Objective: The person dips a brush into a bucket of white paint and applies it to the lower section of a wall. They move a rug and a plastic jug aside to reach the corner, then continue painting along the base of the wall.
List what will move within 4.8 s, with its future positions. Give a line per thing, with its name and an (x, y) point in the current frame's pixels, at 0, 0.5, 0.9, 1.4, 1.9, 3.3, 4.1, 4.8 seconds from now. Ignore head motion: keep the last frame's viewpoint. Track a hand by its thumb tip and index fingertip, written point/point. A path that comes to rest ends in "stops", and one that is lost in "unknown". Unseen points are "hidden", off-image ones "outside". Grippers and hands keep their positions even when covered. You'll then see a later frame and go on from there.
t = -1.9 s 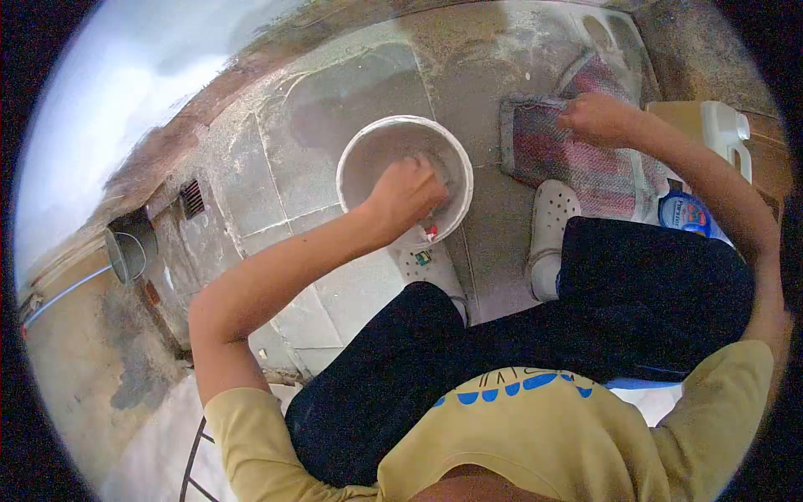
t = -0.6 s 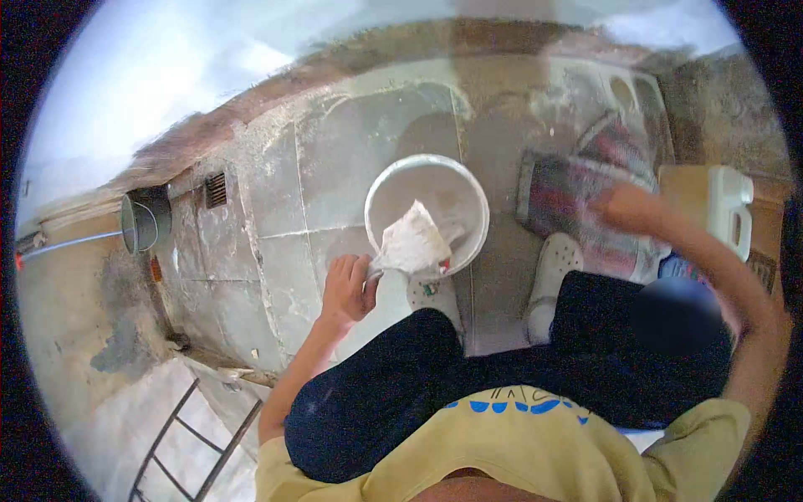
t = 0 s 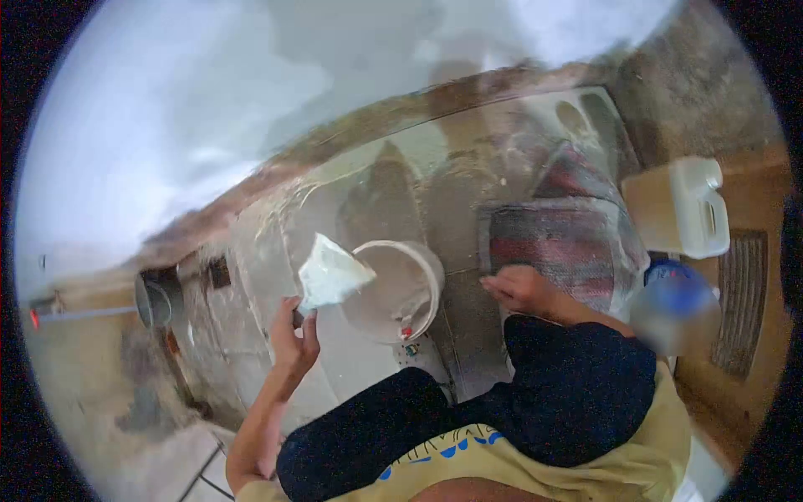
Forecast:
wide paintbrush coated in white paint: (326, 279) (522, 145) (606, 117) (642, 70) (634, 59) (640, 60) (624, 57) (588, 78)
left hand: (311, 311)/(302, 299) (504, 199)/(508, 185) (503, 232)/(499, 220) (310, 384)/(311, 368) (339, 395)/(331, 375) (326, 387)/(319, 361) (330, 382)/(317, 355) (318, 373)/(309, 347)
right hand: (493, 290)/(486, 280) (502, 202)/(490, 187) (593, 147)/(591, 146) (634, 90)/(636, 92) (629, 80)/(629, 82) (648, 70)/(646, 72) (619, 77)/(621, 82) (584, 102)/(587, 102)

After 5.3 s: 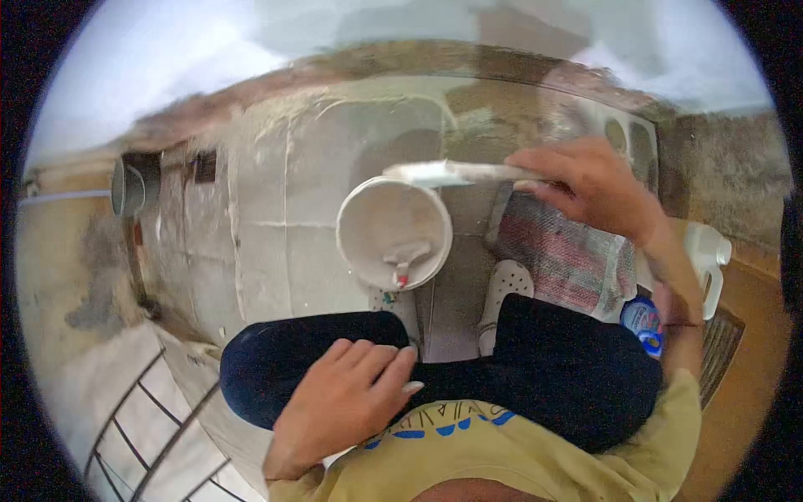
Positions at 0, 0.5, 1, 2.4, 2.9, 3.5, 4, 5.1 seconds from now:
wide paintbrush coated in white paint: (454, 173) (378, 225) (382, 222) (519, 162) (470, 190) (626, 131) (657, 142) (680, 137)
left hand: (410, 392)/(410, 353) (406, 439)/(421, 406) (400, 455)/(409, 430) (421, 414)/(431, 367) (406, 420)/(426, 375) (410, 427)/(428, 379) (426, 419)/(441, 365) (408, 425)/(419, 383)
right hand: (531, 179)/(522, 152) (397, 264)/(397, 252) (396, 258)/(399, 252) (579, 166)/(565, 138) (533, 192)/(518, 167) (619, 162)/(626, 155) (648, 166)/(656, 160) (668, 153)/(675, 148)

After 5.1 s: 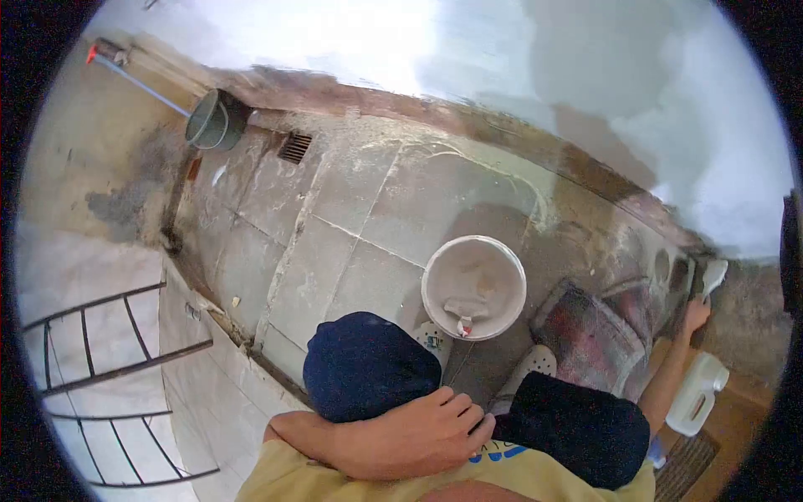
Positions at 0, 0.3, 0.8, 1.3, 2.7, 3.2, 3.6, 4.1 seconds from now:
wide paintbrush coated in white paint: (713, 277) (711, 279) (709, 281) (713, 274) (710, 264) (720, 272) (712, 257) (681, 236)
left hand: (462, 449)/(487, 415) (476, 470)/(503, 420) (466, 462)/(493, 417) (470, 455)/(497, 406) (469, 448)/(498, 399) (463, 445)/(493, 398) (464, 445)/(493, 398) (464, 458)/(496, 407)
right hand: (699, 289)/(706, 286) (699, 291)/(705, 291) (698, 295)/(704, 292) (704, 287)/(709, 284) (697, 279)/(701, 274) (707, 285)/(711, 282) (698, 268)/(703, 267) (661, 261)/(669, 255)

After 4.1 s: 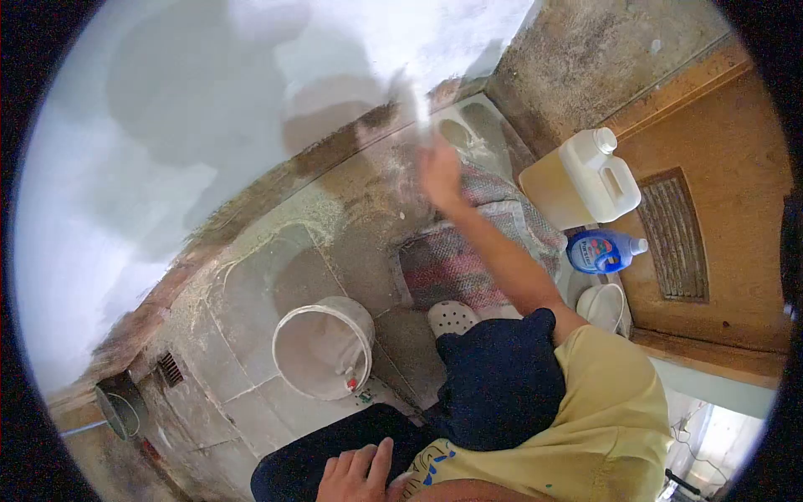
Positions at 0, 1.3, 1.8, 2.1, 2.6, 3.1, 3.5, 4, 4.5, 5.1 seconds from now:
wide paintbrush coated in white paint: (418, 108) (510, 64) (407, 101) (457, 89) (508, 55) (408, 95) (522, 47) (463, 48) (487, 58) (506, 30)
left hand: (410, 493)/(388, 442) (394, 468)/(372, 433) (403, 473)/(383, 426) (414, 474)/(395, 427) (412, 473)/(388, 426) (414, 478)/(390, 429) (403, 482)/(379, 434) (400, 481)/(375, 436) (402, 484)/(377, 438) (394, 485)/(370, 440)
right hand: (424, 148)/(427, 134) (505, 86)/(509, 80) (413, 133)/(417, 114) (460, 121)/(463, 105) (501, 75)/(506, 71) (430, 121)/(432, 100) (521, 69)/(524, 67) (462, 83)/(465, 71) (492, 88)/(494, 74) (501, 55)/(507, 53)

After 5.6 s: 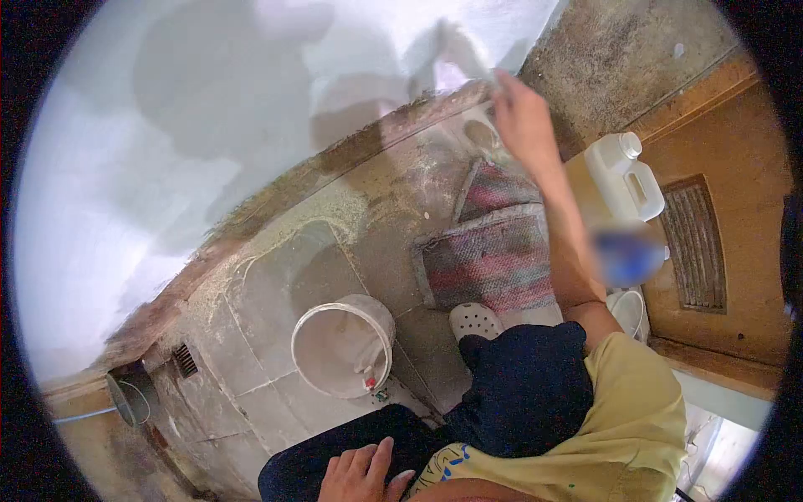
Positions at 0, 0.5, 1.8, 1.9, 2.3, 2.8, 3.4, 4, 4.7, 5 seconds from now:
wide paintbrush coated in white paint: (468, 59) (537, 26) hidden hidden (317, 361) (332, 363) (310, 342) (378, 297) (381, 276) (429, 174)
left hand: (405, 485)/(388, 439) (401, 486)/(381, 440) outside/(439, 493) outside/(420, 484) outside/(421, 491) outside/(432, 494) outside/(423, 493) outside/(423, 466) (418, 487)/(412, 445) (430, 488)/(426, 445)
right hand: (499, 91)/(498, 71) (537, 53)/(544, 49) (338, 375)/(337, 371) (333, 369)/(331, 366) (333, 354)/(332, 350) (347, 355)/(341, 349) (328, 314)/(312, 305) (419, 288)/(405, 278) (421, 287)/(414, 277) (453, 198)/(454, 188)

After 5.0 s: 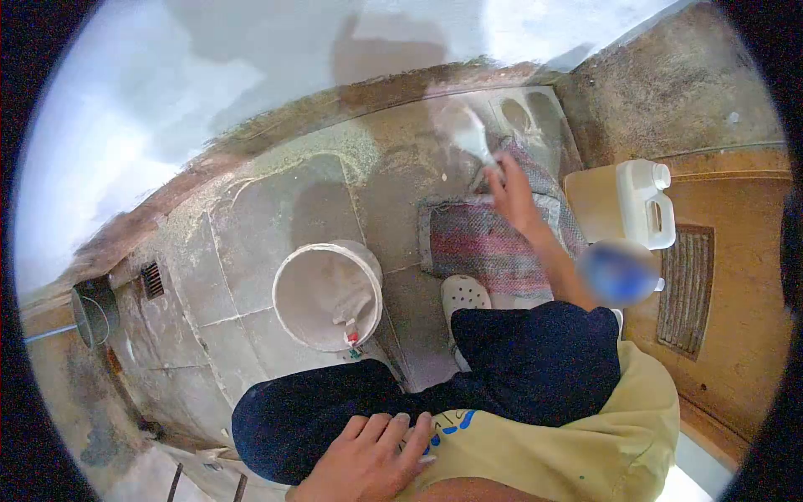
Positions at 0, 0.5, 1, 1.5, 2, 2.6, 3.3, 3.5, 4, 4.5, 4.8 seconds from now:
wide paintbrush coated in white paint: (469, 136) (544, 93) (497, 88) (521, 82) (537, 81) (519, 92) (526, 90) (549, 83) (542, 81) (537, 87) (493, 108)
left hand: (422, 468)/(424, 420) (422, 462)/(420, 415) (422, 462)/(420, 413) (422, 461)/(420, 412) (423, 464)/(416, 416) (422, 463)/(414, 412) (415, 466)/(410, 420) (419, 470)/(415, 421) (418, 461)/(405, 411) (415, 467)/(404, 414) (413, 470)/(406, 418)
right hand: (488, 167)/(490, 158) (545, 113)/(550, 107) (506, 113)/(508, 106) (519, 107)/(521, 104) (532, 106)/(534, 101) (522, 110)/(526, 112) (533, 109)/(535, 111) (547, 101)/(548, 103) (543, 99)/(544, 101) (535, 102)/(537, 99) (501, 130)/(502, 130)

